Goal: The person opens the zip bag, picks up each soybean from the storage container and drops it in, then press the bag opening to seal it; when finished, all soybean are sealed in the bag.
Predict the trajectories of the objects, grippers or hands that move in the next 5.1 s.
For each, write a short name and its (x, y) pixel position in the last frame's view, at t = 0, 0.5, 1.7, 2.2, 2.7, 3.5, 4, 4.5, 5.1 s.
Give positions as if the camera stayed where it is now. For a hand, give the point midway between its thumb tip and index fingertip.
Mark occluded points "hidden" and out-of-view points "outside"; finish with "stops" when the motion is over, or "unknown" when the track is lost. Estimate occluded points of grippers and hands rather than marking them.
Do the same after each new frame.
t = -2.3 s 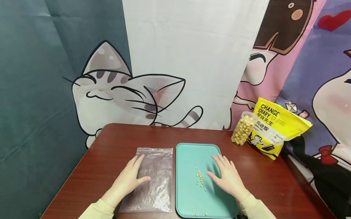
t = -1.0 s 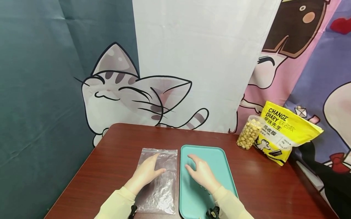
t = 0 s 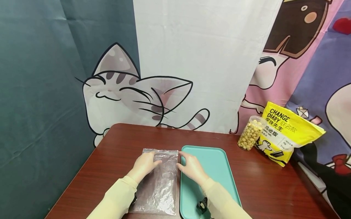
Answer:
clear plastic zip bag: (157, 181) (156, 181) (156, 181) (156, 181) (156, 182) (154, 183) (155, 183) (153, 184) (152, 186)
left hand: (158, 157) (156, 155) (153, 154) (152, 152) (150, 151) (150, 153) stops
right hand: (178, 158) (177, 159) (170, 154) (171, 153) (171, 155) (171, 156) (172, 156) (170, 156) (172, 160)

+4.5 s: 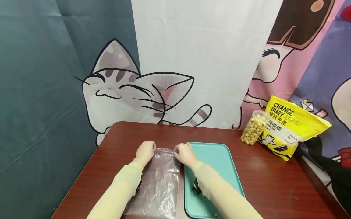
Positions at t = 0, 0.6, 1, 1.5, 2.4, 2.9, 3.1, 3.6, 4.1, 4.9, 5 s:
clear plastic zip bag: (156, 182) (156, 184) (155, 187) (155, 190) (153, 191) (151, 192) (151, 192) (151, 191) stops
left hand: (153, 151) (155, 152) (155, 157) (159, 160) (165, 158) (163, 161) (166, 165) (167, 166) (167, 165) (168, 169) (168, 169)
right hand: (173, 153) (175, 157) (172, 159) (170, 163) (172, 167) (171, 168) (170, 168) (168, 171) (169, 170) (171, 172) (171, 172)

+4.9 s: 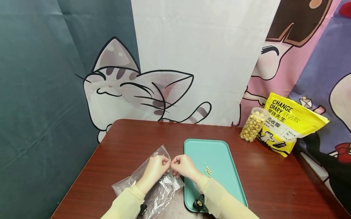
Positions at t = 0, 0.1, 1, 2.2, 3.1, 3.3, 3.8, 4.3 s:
clear plastic zip bag: (152, 184) (152, 184) (152, 184) (153, 183) (153, 176) (153, 177) (155, 176) (158, 175)
left hand: (168, 165) (168, 165) (168, 167) (166, 166) (162, 167) (161, 166) (160, 165) (158, 165)
right hand: (171, 168) (171, 168) (172, 168) (178, 168) (186, 170) (187, 171) (188, 171) (191, 172)

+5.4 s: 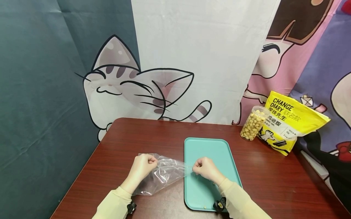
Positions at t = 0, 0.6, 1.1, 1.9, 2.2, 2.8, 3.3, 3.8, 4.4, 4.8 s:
left hand: (155, 164) (158, 163) (163, 165) (165, 170) (164, 170) (163, 169) (165, 170) (163, 167) stops
right hand: (195, 172) (190, 171) (187, 167) (178, 167) (178, 166) (183, 161) (183, 160) (182, 163) (197, 169) (210, 179)

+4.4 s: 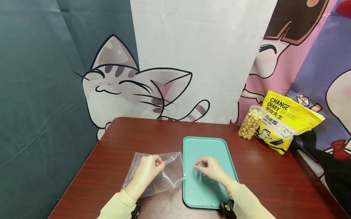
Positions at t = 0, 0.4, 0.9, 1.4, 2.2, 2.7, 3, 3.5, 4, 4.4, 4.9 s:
small yellow soybean: (212, 182) (212, 182) (212, 182) (212, 182) (196, 176) (185, 176) (181, 178) hidden hidden hidden hidden
right hand: (195, 168) (208, 177) (213, 184) (212, 182) (196, 177) (185, 177) (184, 177) (188, 176) (201, 184) (209, 198) (212, 205)

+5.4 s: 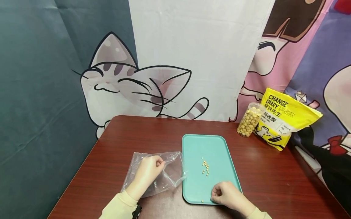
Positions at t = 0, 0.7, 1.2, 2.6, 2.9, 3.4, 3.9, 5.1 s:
small yellow soybean: (211, 200) (201, 189) (188, 179) hidden hidden hidden hidden hidden
small yellow soybean: (202, 201) (202, 201) (202, 201) (202, 201) (202, 201) (202, 201) (201, 200) (185, 178)
right hand: (212, 201) (202, 190) (187, 182) (197, 184) (201, 198) (202, 202) (202, 203) (184, 180)

